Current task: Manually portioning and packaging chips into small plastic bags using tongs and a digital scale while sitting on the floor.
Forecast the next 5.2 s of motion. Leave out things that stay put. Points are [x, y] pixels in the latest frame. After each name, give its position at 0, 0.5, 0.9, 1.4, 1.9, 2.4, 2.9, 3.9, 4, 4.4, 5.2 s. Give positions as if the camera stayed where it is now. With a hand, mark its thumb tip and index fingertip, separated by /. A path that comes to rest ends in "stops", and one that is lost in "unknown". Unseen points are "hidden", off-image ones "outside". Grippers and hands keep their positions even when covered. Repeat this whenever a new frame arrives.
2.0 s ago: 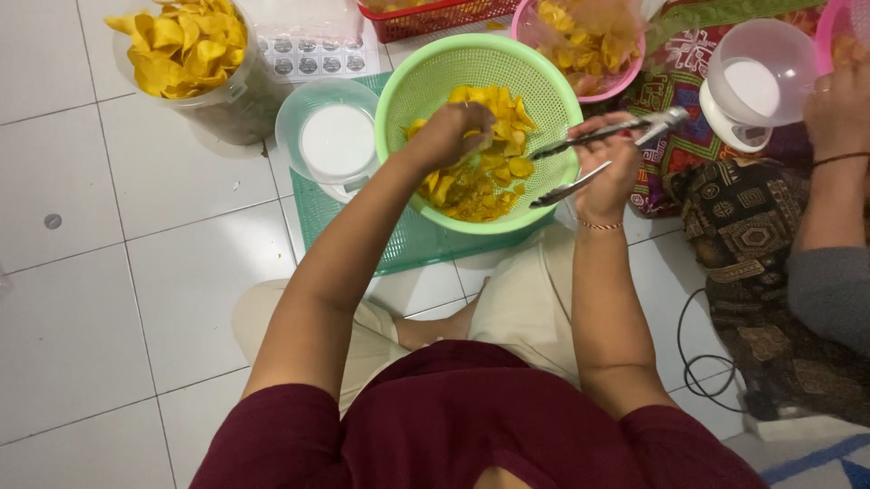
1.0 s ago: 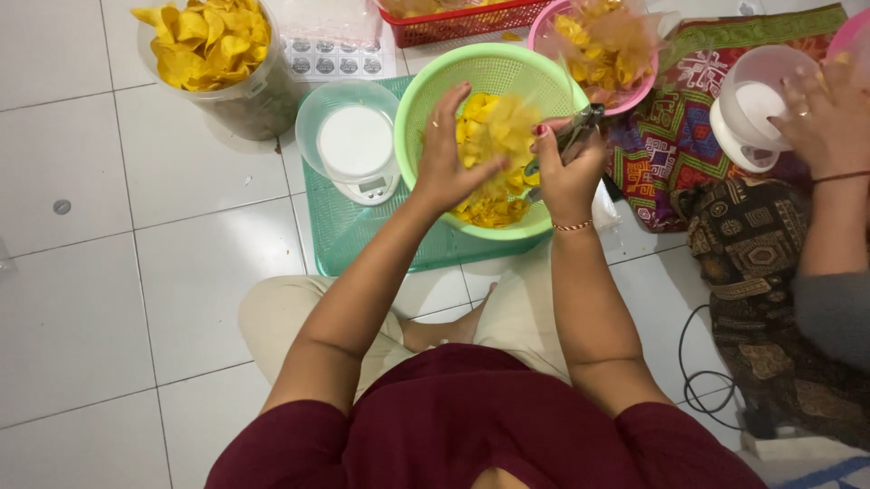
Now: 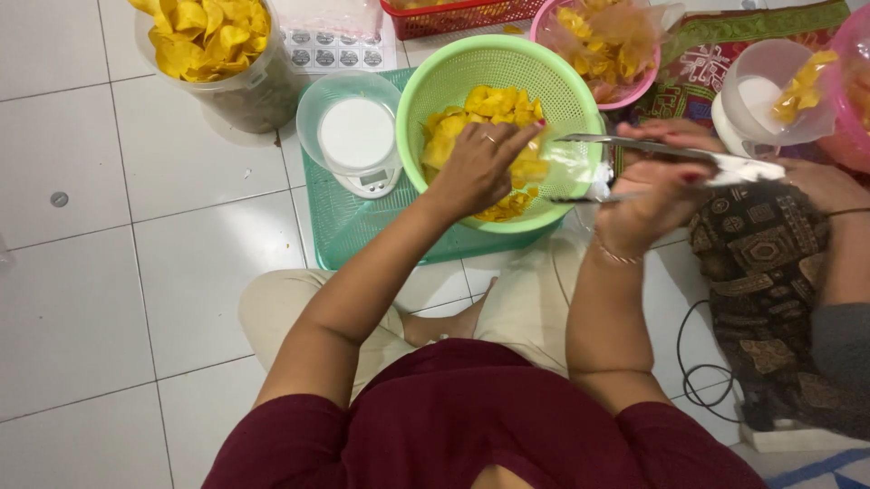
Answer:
metal tongs: [666, 166] [659, 163] [659, 185] [645, 182] [527, 144] [530, 166] [460, 169] [527, 146] [527, 145] [558, 126] [543, 146]
small clear plastic bag: [544, 163] [517, 178] [519, 155] [426, 156] [396, 195] [387, 195] [384, 199] [379, 215] stops
left hand: [501, 163]/[538, 121] [508, 251]/[520, 241] [496, 172]/[491, 148] [367, 117]/[387, 101] [335, 143]/[370, 146] [326, 150]/[364, 153] [324, 157]/[357, 159] [313, 174]/[334, 176] [317, 173]/[337, 177] [310, 176]/[331, 179] [316, 177]/[337, 183]
right hand: [684, 163]/[675, 137] [711, 155]/[669, 162] [734, 186]/[679, 183] [725, 198]/[673, 160] [511, 126]/[535, 109] [524, 187]/[540, 131] [479, 209]/[468, 138] [507, 164]/[525, 117] [508, 166]/[530, 116] [533, 149]/[548, 117] [537, 149]/[535, 141]

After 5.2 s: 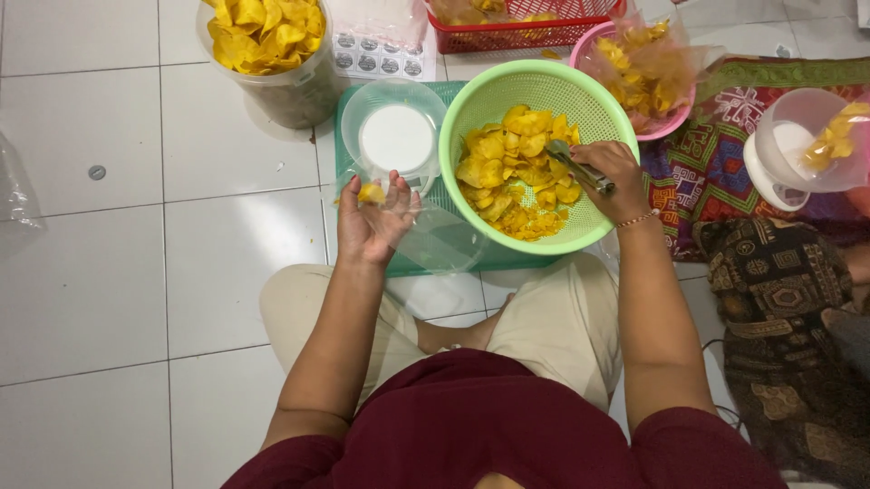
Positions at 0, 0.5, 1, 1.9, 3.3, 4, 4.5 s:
metal tongs: [579, 166] [590, 140] [585, 135] [617, 187] [531, 191] [601, 242] [586, 264]
large yellow chip: hidden [531, 143] [524, 141] [496, 177] [362, 200] [377, 197] [380, 197]
curved yellow chip: hidden hidden hidden hidden hidden [479, 249] [455, 265]
left hand: [356, 175]/[374, 182] [355, 177]/[374, 184] [350, 182]/[373, 186] [350, 178]/[379, 179] [339, 181]/[369, 177] [358, 178]/[389, 175] [359, 179]/[385, 178]
right hand: [572, 169]/[572, 160] [580, 147]/[600, 140] [580, 136]/[588, 132] [623, 193]/[636, 180] [522, 202]/[523, 182] [591, 262]/[606, 232] [560, 282]/[569, 261]

